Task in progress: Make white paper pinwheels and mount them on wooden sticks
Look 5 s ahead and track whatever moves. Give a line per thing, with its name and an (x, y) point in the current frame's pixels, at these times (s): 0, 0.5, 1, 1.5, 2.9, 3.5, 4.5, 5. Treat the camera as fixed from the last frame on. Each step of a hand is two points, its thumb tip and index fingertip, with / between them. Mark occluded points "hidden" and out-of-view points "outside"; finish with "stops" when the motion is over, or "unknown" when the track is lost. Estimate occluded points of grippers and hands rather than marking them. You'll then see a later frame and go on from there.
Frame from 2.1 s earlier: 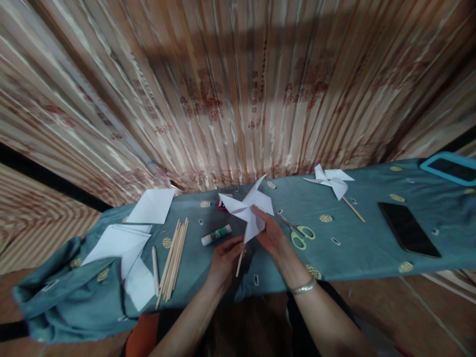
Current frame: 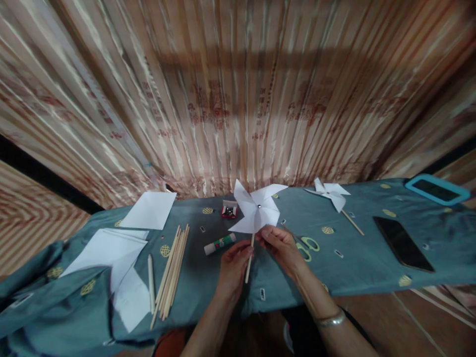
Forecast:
white paper pinwheel on a wooden stick: (258, 208) (256, 208) (251, 204) (251, 203) (253, 205) (250, 205) (263, 211) (266, 214)
right hand: (264, 232)/(262, 239) (292, 222)/(289, 219) (271, 216)/(270, 215) (269, 215)/(264, 217) (267, 215)/(265, 217) (260, 218)/(259, 222) (289, 207)/(276, 214) (281, 213)/(277, 218)

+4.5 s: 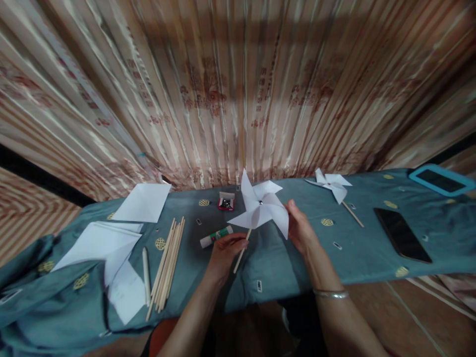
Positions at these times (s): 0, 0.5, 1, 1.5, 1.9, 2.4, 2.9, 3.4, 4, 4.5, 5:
right hand: (288, 200)/(274, 207) (279, 206)/(275, 211) (270, 209)/(266, 215) (290, 202)/(281, 212) (281, 207)/(279, 206) (273, 212)/(272, 213) (268, 214)/(267, 216) (262, 215)/(261, 218) (266, 212)/(267, 218) stops

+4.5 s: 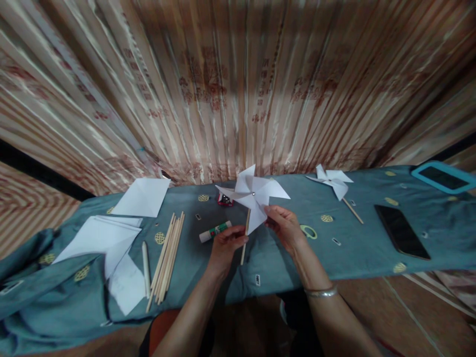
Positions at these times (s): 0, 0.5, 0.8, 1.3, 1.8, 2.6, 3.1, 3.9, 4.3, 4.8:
right hand: (265, 208)/(265, 213) (265, 208)/(266, 214) (261, 210)/(262, 214) (261, 212)/(261, 221) (284, 201)/(281, 204) (264, 214)/(265, 223) (259, 217)/(260, 226) (274, 206)/(274, 210) (274, 209)/(274, 213) (277, 205)/(276, 212)

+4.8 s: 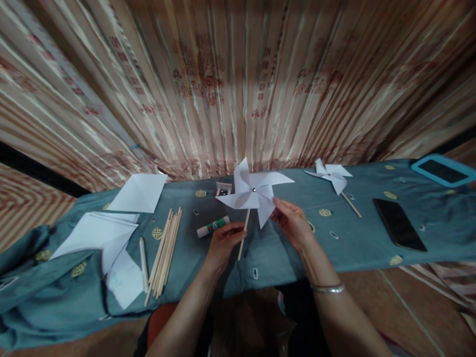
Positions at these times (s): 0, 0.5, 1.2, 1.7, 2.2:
right hand: (274, 200)/(273, 207) (272, 202)/(270, 205) (260, 208)/(259, 213) (251, 213)/(251, 220) (286, 191)/(275, 198)

